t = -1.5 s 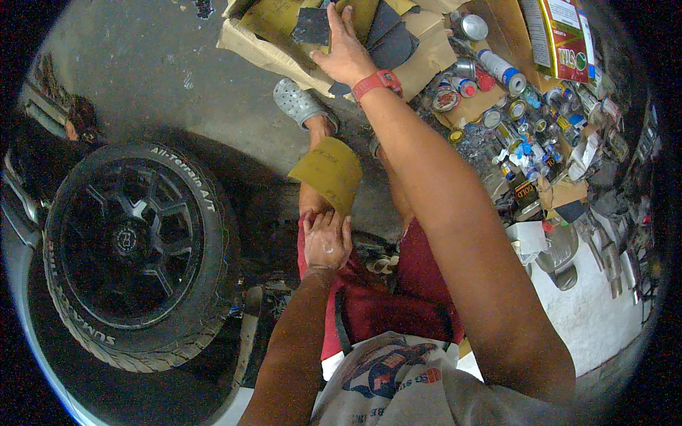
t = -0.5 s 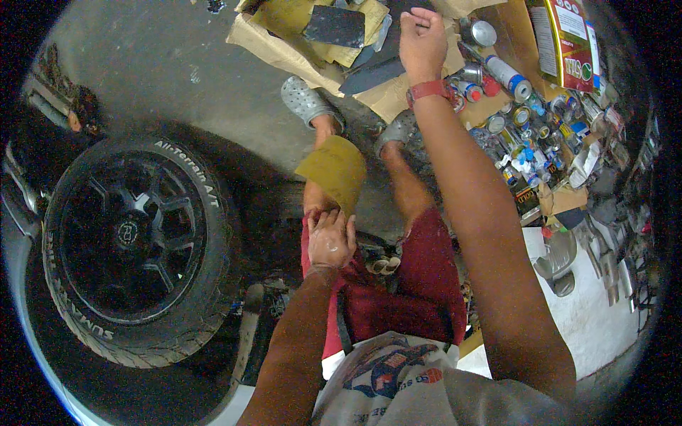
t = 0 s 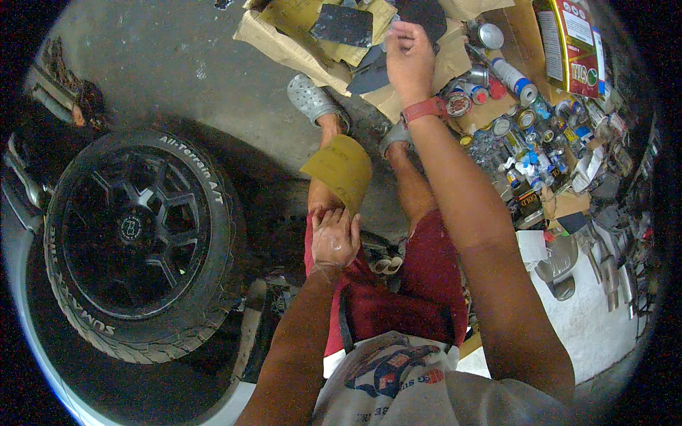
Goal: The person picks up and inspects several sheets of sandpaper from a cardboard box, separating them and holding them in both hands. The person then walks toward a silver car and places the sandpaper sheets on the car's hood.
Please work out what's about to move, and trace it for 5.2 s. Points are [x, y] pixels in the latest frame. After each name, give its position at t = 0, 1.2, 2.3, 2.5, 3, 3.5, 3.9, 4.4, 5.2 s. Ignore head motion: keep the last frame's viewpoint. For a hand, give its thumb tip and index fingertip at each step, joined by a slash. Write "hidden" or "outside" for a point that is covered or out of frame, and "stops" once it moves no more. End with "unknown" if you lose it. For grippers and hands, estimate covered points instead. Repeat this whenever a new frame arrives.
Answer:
yellow sandpaper sheet: [339, 170] [337, 171] [326, 173] [329, 172] [324, 173] [326, 170] [324, 164] [335, 216] hidden
black sandpaper sheet with yellow back: hidden hidden hidden hidden hidden hidden [336, 13] [469, 12] hidden
open cardboard box of sandpaper: [352, 40] [354, 44] [347, 23] stops
bunch of black and yellow sandpaper scraps: [341, 24] [341, 24] [341, 26] [330, 20] [330, 13] [339, 31] outside hidden hidden
left hand: [357, 217]/[347, 211] [354, 217]/[346, 213] [347, 221]/[340, 218] [347, 222]/[340, 217] [343, 223]/[337, 218] [346, 220]/[339, 220] [346, 213]/[340, 207] [307, 231]/[270, 221] outside
right hand: [386, 32]/[395, 27] [324, 91]/[326, 80] [308, 32]/[330, 42] [290, 32]/[319, 37] [261, 10]/[276, 2] outside outside [541, 108]/[537, 92] unknown

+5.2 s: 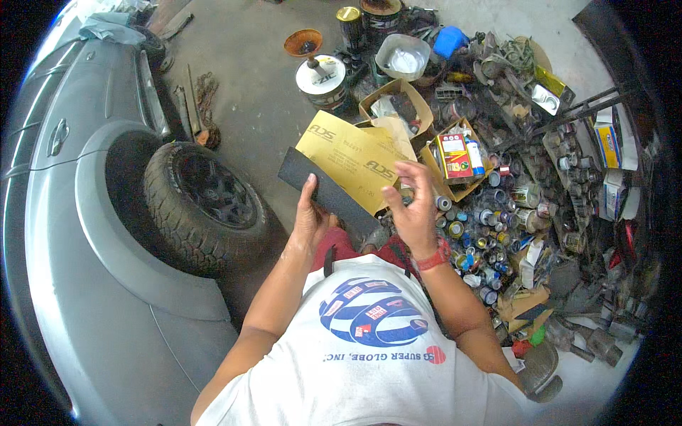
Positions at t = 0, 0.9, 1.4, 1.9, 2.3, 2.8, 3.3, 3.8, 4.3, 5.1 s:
yellow sandpaper sheet: hidden hidden hidden hidden [365, 205] [391, 220] [394, 229] [395, 231] [369, 204] hidden
black sandpaper sheet with yellow back: [350, 158] [364, 143] [360, 141] [363, 138] [382, 125] [380, 130] [386, 124] [389, 125] [389, 132] [385, 138]
left hand: [313, 175]/[329, 170] [332, 181]/[337, 164] [342, 178]/[328, 159] [341, 175]/[331, 158] [356, 178]/[368, 180] [373, 184]/[368, 195] [378, 192]/[374, 208] [382, 194]/[382, 205] [343, 163]/[361, 165] [322, 157]/[342, 161]
right hand: [380, 189]/[397, 163] [399, 186]/[407, 176] [400, 184]/[400, 177] [401, 183]/[400, 177] [405, 170]/[405, 165] [402, 173]/[403, 169] [408, 170]/[409, 169] [409, 170]/[410, 169] [408, 174]/[410, 173] [410, 181]/[413, 180]

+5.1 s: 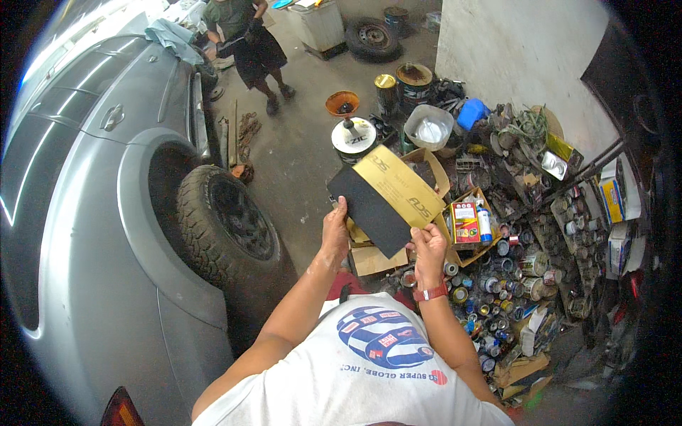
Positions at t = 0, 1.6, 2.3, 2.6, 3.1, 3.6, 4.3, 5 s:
yellow sandpaper sheet: hidden [385, 261] [402, 284] [404, 282] [405, 281] [405, 279] [381, 235] [393, 240]
black sandpaper sheet with yellow back: [396, 190] [425, 215] [421, 208] [419, 201] [422, 196] [415, 180] [360, 219] [412, 186]
left hand: [343, 199]/[358, 206] [375, 223]/[382, 237] [389, 238]/[388, 252] [392, 236]/[388, 250] [397, 238]/[393, 253] [400, 239]/[393, 251] [354, 209]/[367, 215] [373, 230]/[379, 214]
right hand: [413, 228]/[416, 227] [441, 253]/[444, 250] [434, 249]/[437, 247] [432, 242]/[434, 240] [433, 235]/[435, 232] [428, 222]/[430, 221] [391, 260]/[395, 248] [410, 211]/[414, 207]

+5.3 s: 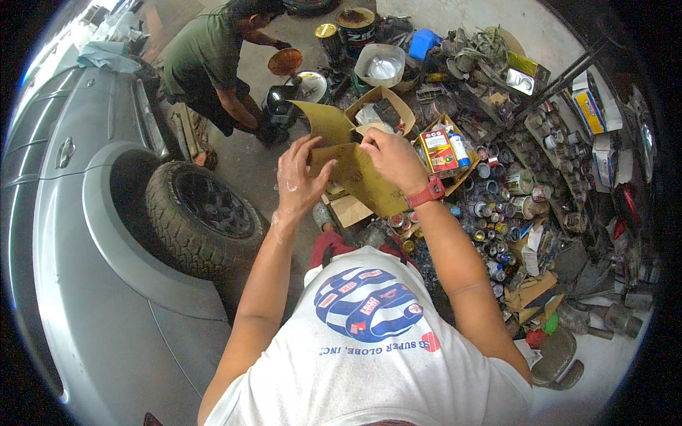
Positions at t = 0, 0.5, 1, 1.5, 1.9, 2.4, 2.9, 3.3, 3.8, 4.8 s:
yellow sandpaper sheet: [364, 179] [372, 207] [359, 200] [378, 190] [383, 205] [384, 226] [398, 210] [395, 233] [397, 222] [440, 223]
black sandpaper sheet with yellow back: [325, 120] [345, 137] [350, 138] hidden hidden hidden hidden hidden hidden hidden
narrow sandpaper strip: hidden hidden hidden [316, 213] [326, 219] [329, 224] [330, 217] [327, 228] [321, 223] [303, 177]
left hand: [327, 163]/[318, 140] [345, 166]/[342, 161] [349, 167]/[347, 160] [318, 150]/[322, 161] [306, 172]/[315, 185] [308, 191]/[316, 203] [323, 196]/[321, 203] [311, 206]/[317, 214] [314, 216]/[313, 225] [304, 184]/[296, 180]
right hand: [363, 147]/[367, 146] [360, 160]/[364, 159] [360, 164]/[364, 160] [401, 141]/[402, 126] [414, 175]/[411, 159] [411, 208]/[406, 201] [432, 189]/[427, 177] [422, 218]/[416, 212] [427, 220]/[421, 205] [466, 229]/[470, 219]

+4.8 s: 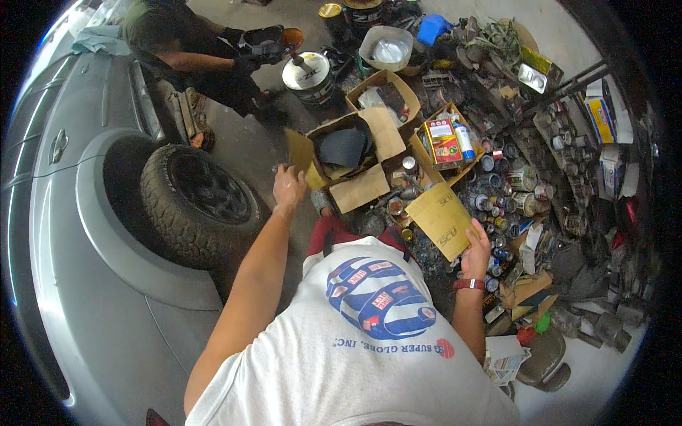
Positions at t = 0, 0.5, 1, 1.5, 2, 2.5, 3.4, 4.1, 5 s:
yellow sandpaper sheet: [441, 220] [411, 194] [315, 223] [310, 247] [308, 254] [310, 248] [315, 256] [315, 255] [321, 212]
narrow sandpaper strip: [303, 160] [276, 226] [300, 180] [300, 180] [309, 185] [283, 168] [349, 155] stops
left hand: [302, 173]/[294, 168] [268, 219]/[267, 219] [289, 224]/[305, 226] [301, 251]/[304, 253] [302, 261]/[304, 263] [304, 255]/[305, 255] [308, 259]/[310, 261] [308, 258]/[309, 260] [307, 222]/[309, 221]
right hand: [467, 229]/[471, 219] [437, 198]/[440, 186] [328, 212]/[327, 194] [314, 210]/[311, 200] [320, 204]/[317, 194] [294, 190]/[296, 173] [335, 210]/[335, 199] [361, 203]/[362, 202] [350, 226]/[358, 217]

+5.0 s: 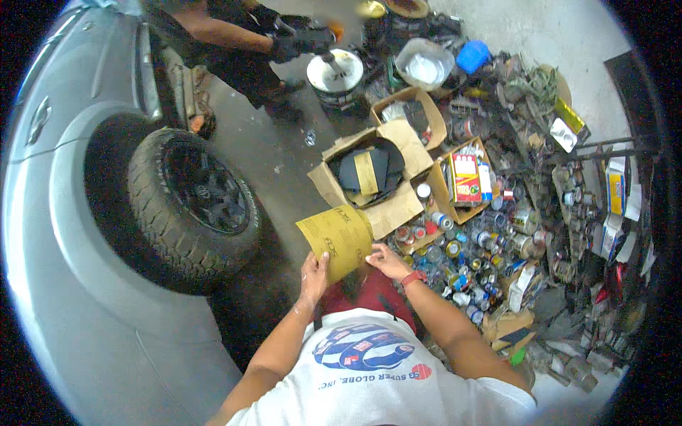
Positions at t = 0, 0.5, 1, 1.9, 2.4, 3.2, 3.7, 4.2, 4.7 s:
yellow sandpaper sheet: [338, 241] [313, 209] [187, 193] [188, 126] [122, 89] [74, 29] [105, 13] [155, 3] outside
left hand: [325, 254]/[326, 251] [289, 222]/[290, 217] [183, 188]/[203, 166] [156, 145]/[170, 136] [108, 101]/[108, 99] [64, 45]/[64, 40] [90, 27]/[91, 26] [143, 13]/[146, 13] outside
right hand: [367, 259]/[373, 248] [354, 221]/[355, 204] [194, 183]/[186, 163] [213, 90]/[210, 79] [179, 84]/[188, 83] [152, 75]/[158, 76] [169, 41]/[171, 45] [189, 3]/[190, 8] outside

